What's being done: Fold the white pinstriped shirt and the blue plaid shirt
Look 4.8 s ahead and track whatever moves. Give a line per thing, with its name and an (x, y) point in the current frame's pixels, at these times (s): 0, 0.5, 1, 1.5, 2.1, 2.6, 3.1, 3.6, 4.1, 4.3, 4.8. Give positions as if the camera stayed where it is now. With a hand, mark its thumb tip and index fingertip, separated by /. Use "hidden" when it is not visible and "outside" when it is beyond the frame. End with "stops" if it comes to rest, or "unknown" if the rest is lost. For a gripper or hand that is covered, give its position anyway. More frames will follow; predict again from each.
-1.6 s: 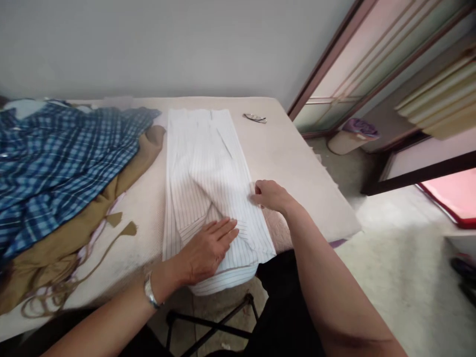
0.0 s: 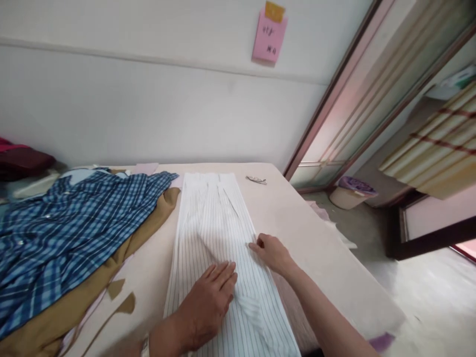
white pinstriped shirt: (217, 248) (221, 234) (217, 233) (217, 235) (215, 232) (217, 238) (218, 243) (217, 243) (218, 241) (218, 244) (217, 266)
left hand: (228, 293)/(241, 273) (220, 237)/(223, 223) (188, 182)/(184, 179) (190, 183)/(186, 180) (190, 175)/(189, 178) (178, 180)/(186, 195) (193, 194)/(193, 190) (190, 191)/(187, 187) (210, 199)/(210, 190) (210, 198)/(210, 190) (185, 298)/(189, 274)
right hand: (252, 241)/(259, 246) (227, 190)/(229, 189) (229, 178)/(234, 175) (230, 180)/(233, 178) (229, 181)/(231, 177) (241, 191)/(238, 195) (237, 189)/(239, 187) (237, 186)/(240, 186) (218, 204)/(216, 194) (219, 204)/(217, 194) (234, 268)/(232, 247)

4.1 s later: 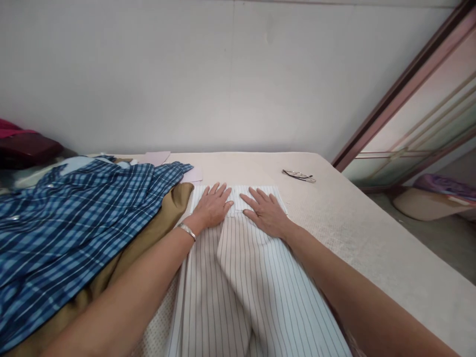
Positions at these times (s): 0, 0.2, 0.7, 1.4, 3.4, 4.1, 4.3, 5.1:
white pinstriped shirt: (242, 268) (243, 272) (246, 344) outside (245, 330) (243, 311) (241, 309) (245, 307)
left hand: (232, 202)/(231, 189) (232, 201)/(231, 188) outside/(196, 337) outside (175, 257)/(174, 249) (180, 250)/(182, 247) (180, 251)/(178, 248) (220, 329)/(214, 278)
right hand: (244, 210)/(241, 195) (245, 210)/(242, 195) outside/(275, 306) outside (297, 261)/(296, 267) (302, 249)/(301, 259) (297, 249)/(298, 256) (273, 255)/(279, 235)

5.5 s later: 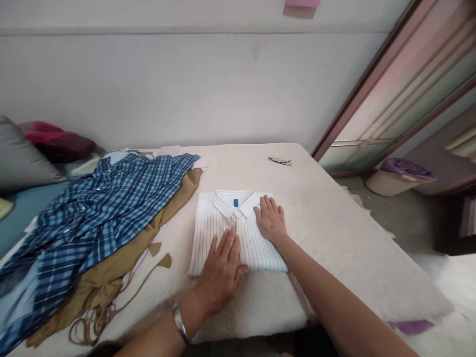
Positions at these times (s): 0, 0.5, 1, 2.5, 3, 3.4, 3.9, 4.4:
white pinstriped shirt: (239, 232) (234, 235) (236, 235) (243, 234) (232, 235) (232, 234) (315, 240) (312, 237)
left hand: (242, 265)/(241, 239) (287, 301)/(284, 263) (292, 300)/(290, 275) (197, 218)/(196, 219) (201, 214)/(198, 215) (212, 212)/(210, 215) (298, 229)/(295, 229) (297, 225)/(292, 225)

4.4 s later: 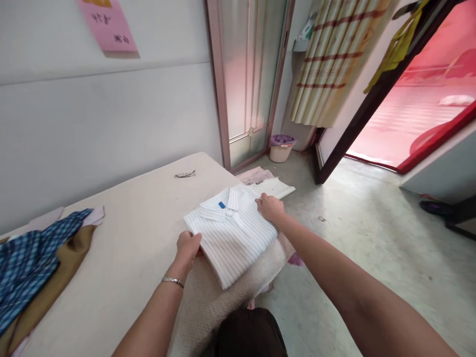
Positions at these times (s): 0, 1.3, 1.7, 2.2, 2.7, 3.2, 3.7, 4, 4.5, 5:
white pinstriped shirt: (231, 231) (230, 229) (231, 232) (181, 267) stops
blue plaid shirt: (26, 263) (26, 263) (26, 263) (26, 263) (26, 263) (26, 263) hidden hidden outside outside
left hand: (200, 234)/(200, 236) (234, 249)/(225, 229) (230, 258)/(223, 238) (72, 355)/(83, 349) outside/(100, 346) outside outside unknown
right hand: (258, 199)/(262, 201) (238, 213)/(246, 199) (241, 215)/(247, 202) outside/(137, 340) (112, 343)/(129, 345) (115, 345)/(131, 348) (104, 356)/(127, 343) outside/(126, 343) (107, 355)/(126, 343) outside/(64, 345)

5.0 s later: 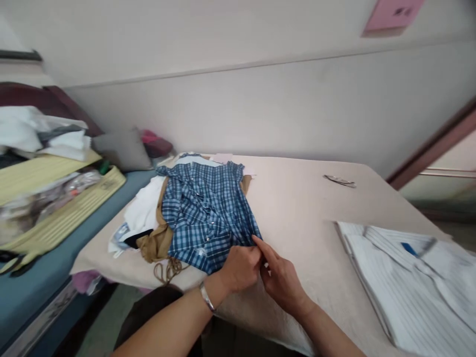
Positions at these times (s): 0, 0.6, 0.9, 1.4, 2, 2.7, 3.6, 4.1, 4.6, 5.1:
blue plaid shirt: (208, 210) (223, 213) (236, 211) (236, 212) (243, 221) stops
left hand: (258, 257)/(260, 257) (205, 220)/(210, 218) (203, 219)/(215, 203) (208, 225)/(218, 215) (207, 229)/(199, 228) (211, 228)/(210, 228) (216, 222)/(211, 226) (215, 218)/(211, 222) (215, 216)/(212, 220) (214, 214)/(211, 219)
right hand: (267, 265)/(254, 238) (294, 250)/(284, 248) (307, 249)/(298, 248) (315, 247)/(303, 244) (311, 262)/(331, 271) (313, 253)/(317, 263) (301, 254)/(302, 256) (306, 251)/(306, 260) stops

